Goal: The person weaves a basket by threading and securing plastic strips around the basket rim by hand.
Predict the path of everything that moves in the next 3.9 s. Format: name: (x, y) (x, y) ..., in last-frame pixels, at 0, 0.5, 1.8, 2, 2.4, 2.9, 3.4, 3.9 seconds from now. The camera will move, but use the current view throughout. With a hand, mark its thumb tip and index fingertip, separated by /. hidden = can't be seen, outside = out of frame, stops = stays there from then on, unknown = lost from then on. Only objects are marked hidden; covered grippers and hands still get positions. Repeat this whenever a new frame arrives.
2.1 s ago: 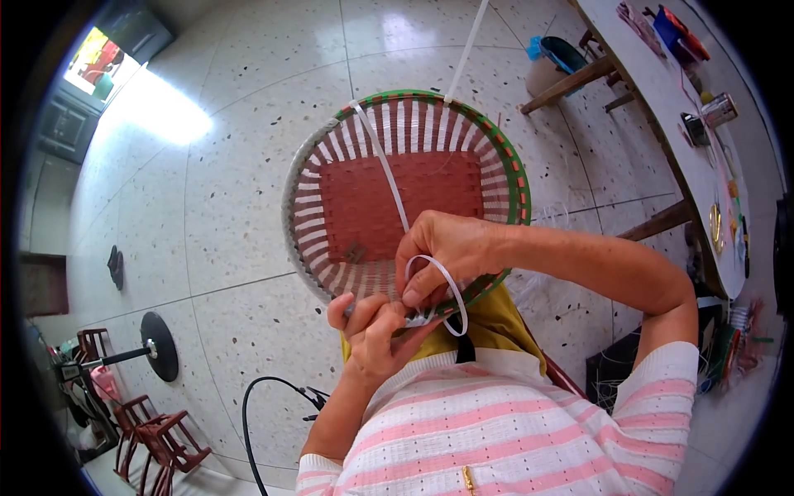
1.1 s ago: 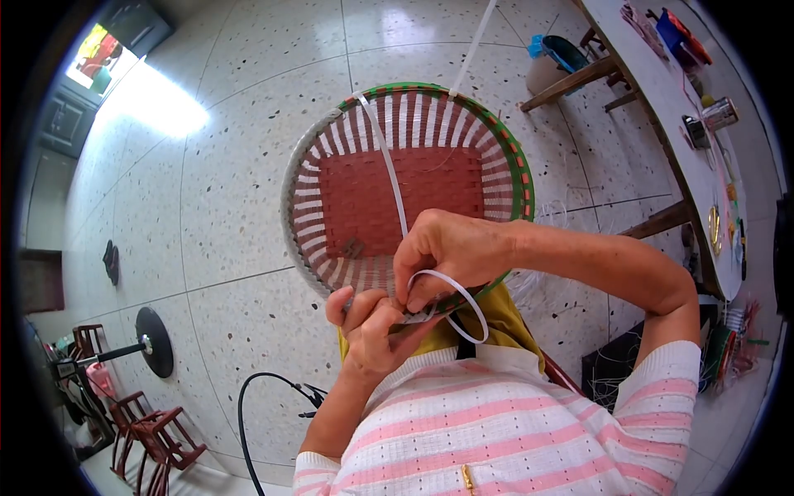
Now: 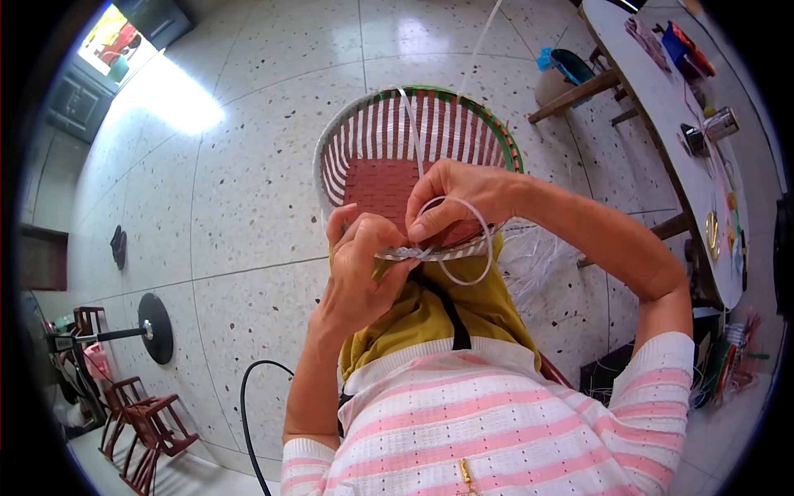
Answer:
white plastic strip: (485, 227) (477, 226) (445, 179) (418, 174) (413, 194) (444, 273) (496, 319) (507, 164)
left hand: (411, 262)/(398, 240) (413, 257)/(399, 238) (415, 241)/(423, 229) (421, 246)/(422, 232) (430, 239)/(420, 220) (426, 231)/(411, 203) (433, 230)/(427, 208) (436, 229)/(431, 221)
right hand: (415, 245)/(415, 239) (415, 243)/(415, 237) (459, 256)/(464, 249) (430, 212)/(434, 206) (448, 226)/(456, 213) (471, 307)/(475, 305) (619, 397)/(589, 390) (622, 99)/(605, 93)

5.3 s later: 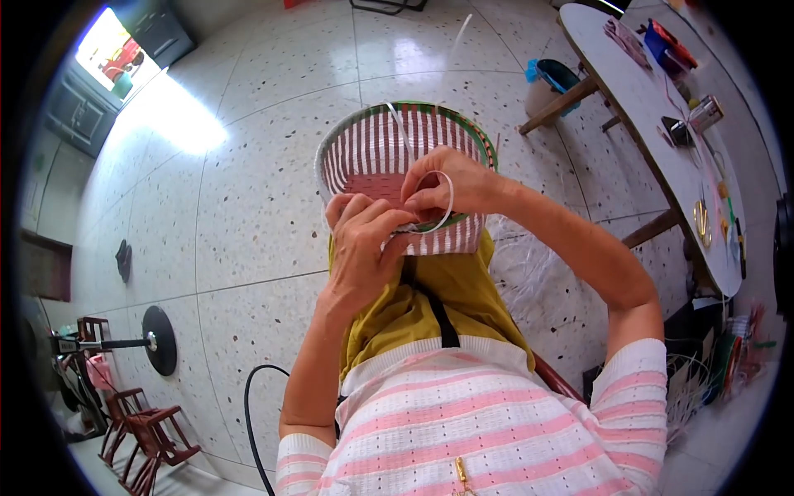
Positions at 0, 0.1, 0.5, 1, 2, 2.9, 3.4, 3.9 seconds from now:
white plastic strip: (450, 192) (453, 193) (445, 198) (445, 200) (444, 178) (440, 215) (414, 184) (425, 244)
left hand: (409, 237)/(407, 221) (412, 238)/(407, 221) (413, 237)/(410, 218) (410, 237)/(409, 220) (410, 235)/(404, 220) (426, 243)/(416, 233) (429, 252)/(409, 244) (424, 271)/(397, 256)
right hand: (407, 199)/(408, 199) (411, 206)/(409, 204) (414, 201)/(412, 197) (415, 208)/(413, 201) (438, 249)/(434, 241) (437, 102)/(433, 106) (399, 142)/(387, 144) (408, 243)/(408, 242)

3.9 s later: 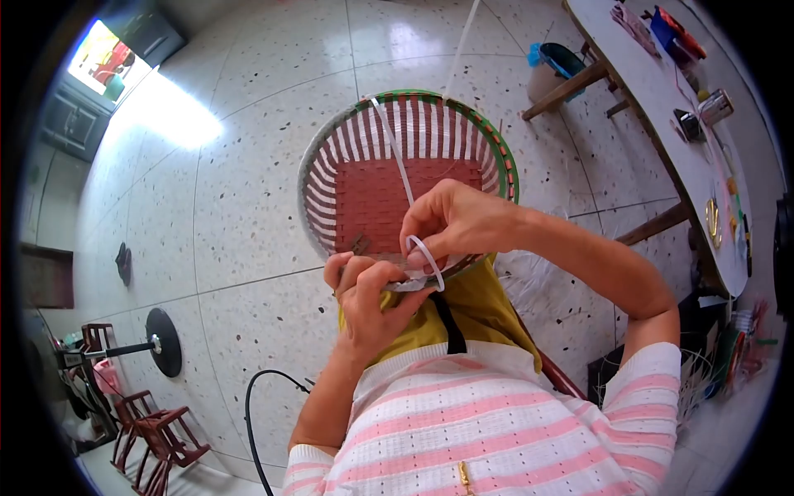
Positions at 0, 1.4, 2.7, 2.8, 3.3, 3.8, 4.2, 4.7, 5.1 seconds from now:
white plastic strip: (429, 258) (432, 229) (439, 224) (435, 222) (406, 207) (398, 218) stops
left hand: (429, 284)/(398, 272) (428, 265)/(398, 237) (421, 255)/(391, 231) (421, 253)/(393, 228) (399, 234)/(385, 216) (411, 235)/(396, 222) stops
right hand: (410, 259)/(410, 256) (407, 249)/(417, 250) (408, 233)/(414, 235) (408, 233)/(414, 234) (417, 183)/(419, 180) (453, 213)/(453, 204) (455, 217)/(459, 206) (456, 216)/(458, 210) (498, 193)/(491, 181)

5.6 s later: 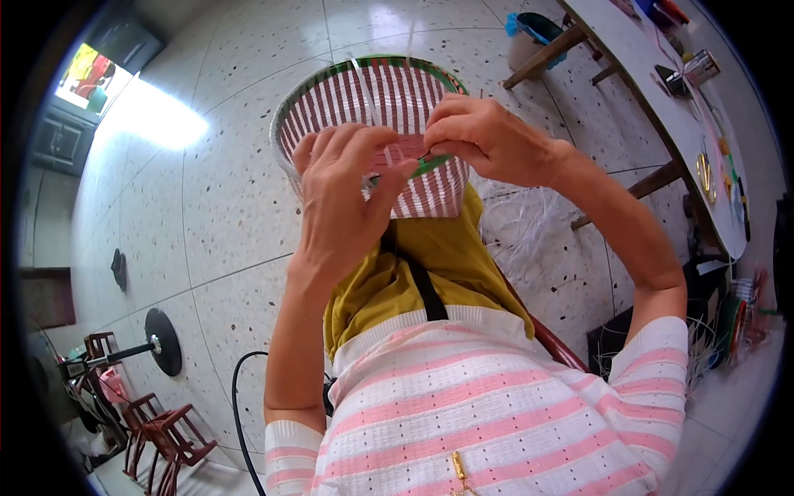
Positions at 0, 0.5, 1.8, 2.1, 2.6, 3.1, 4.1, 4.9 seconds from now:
red and white woven basket: (371, 136) (380, 132) (376, 135) (374, 136) (375, 134) (378, 134) (390, 139) (389, 141)
white plastic strip: hidden hidden (404, 158) (411, 155) (387, 224) (406, 222) (435, 136) (415, 166)
left hand: (407, 167)/(393, 146) (420, 179)/(416, 164) (356, 190)/(354, 175) (362, 190)/(361, 173) (371, 182)/(372, 168) (376, 196)/(379, 174) (396, 186)/(391, 178) (399, 199)/(397, 180)
right hand: (438, 153)/(432, 148) (435, 160)/(432, 156) (396, 212)/(401, 196) (394, 225)/(400, 211) (406, 279)/(406, 270) (463, 268)/(456, 256) (443, 69)/(427, 67) (412, 170)/(405, 168)

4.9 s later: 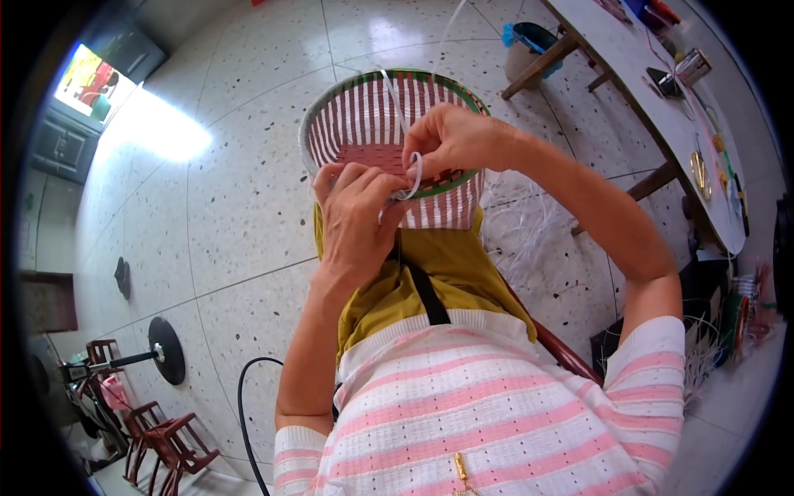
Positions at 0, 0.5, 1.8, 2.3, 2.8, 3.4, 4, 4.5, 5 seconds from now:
red and white woven basket: (393, 149) (395, 149) (400, 147) (407, 150) stops
white plastic strip: (418, 172) (419, 170) (414, 175) (409, 161) (400, 168) (413, 173) (411, 175) stops
left hand: (403, 204)/(402, 186) (401, 205)/(405, 186) (416, 202)/(407, 193) (415, 185)/(401, 183) (406, 201)/(412, 180) (403, 203)/(417, 185) (406, 204)/(402, 186) (400, 205)/(403, 189) (395, 207)/(401, 187)

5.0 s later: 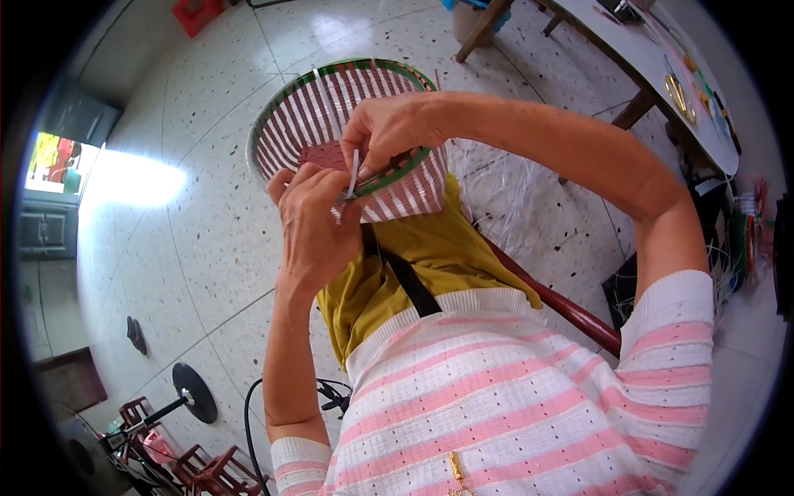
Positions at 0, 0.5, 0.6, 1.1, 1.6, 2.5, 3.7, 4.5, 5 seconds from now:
red and white woven basket: (347, 140) (350, 140) (349, 139) (342, 139) (335, 143) (326, 144) (328, 143) (321, 148) (319, 147)
white plastic strip: (354, 171) (353, 170) (352, 171) (333, 147) (310, 158) (334, 177) (349, 215) (338, 189) (324, 198)
left hand: (350, 207)/(350, 186) (355, 200)/(353, 186) (355, 200)/(353, 186) (342, 181)/(333, 165) (333, 187)/(320, 170) (343, 198)/(340, 163) (342, 197)/(342, 179) (357, 208)/(341, 196) (357, 215)/(332, 207)
right hand: (362, 180)/(359, 178) (364, 179)/(360, 175) (363, 181)/(359, 177) (350, 166)/(347, 161) (323, 166)/(341, 170) (384, 196)/(372, 187) (358, 251)/(363, 243) (289, 166)/(306, 171) (318, 180)/(308, 184)

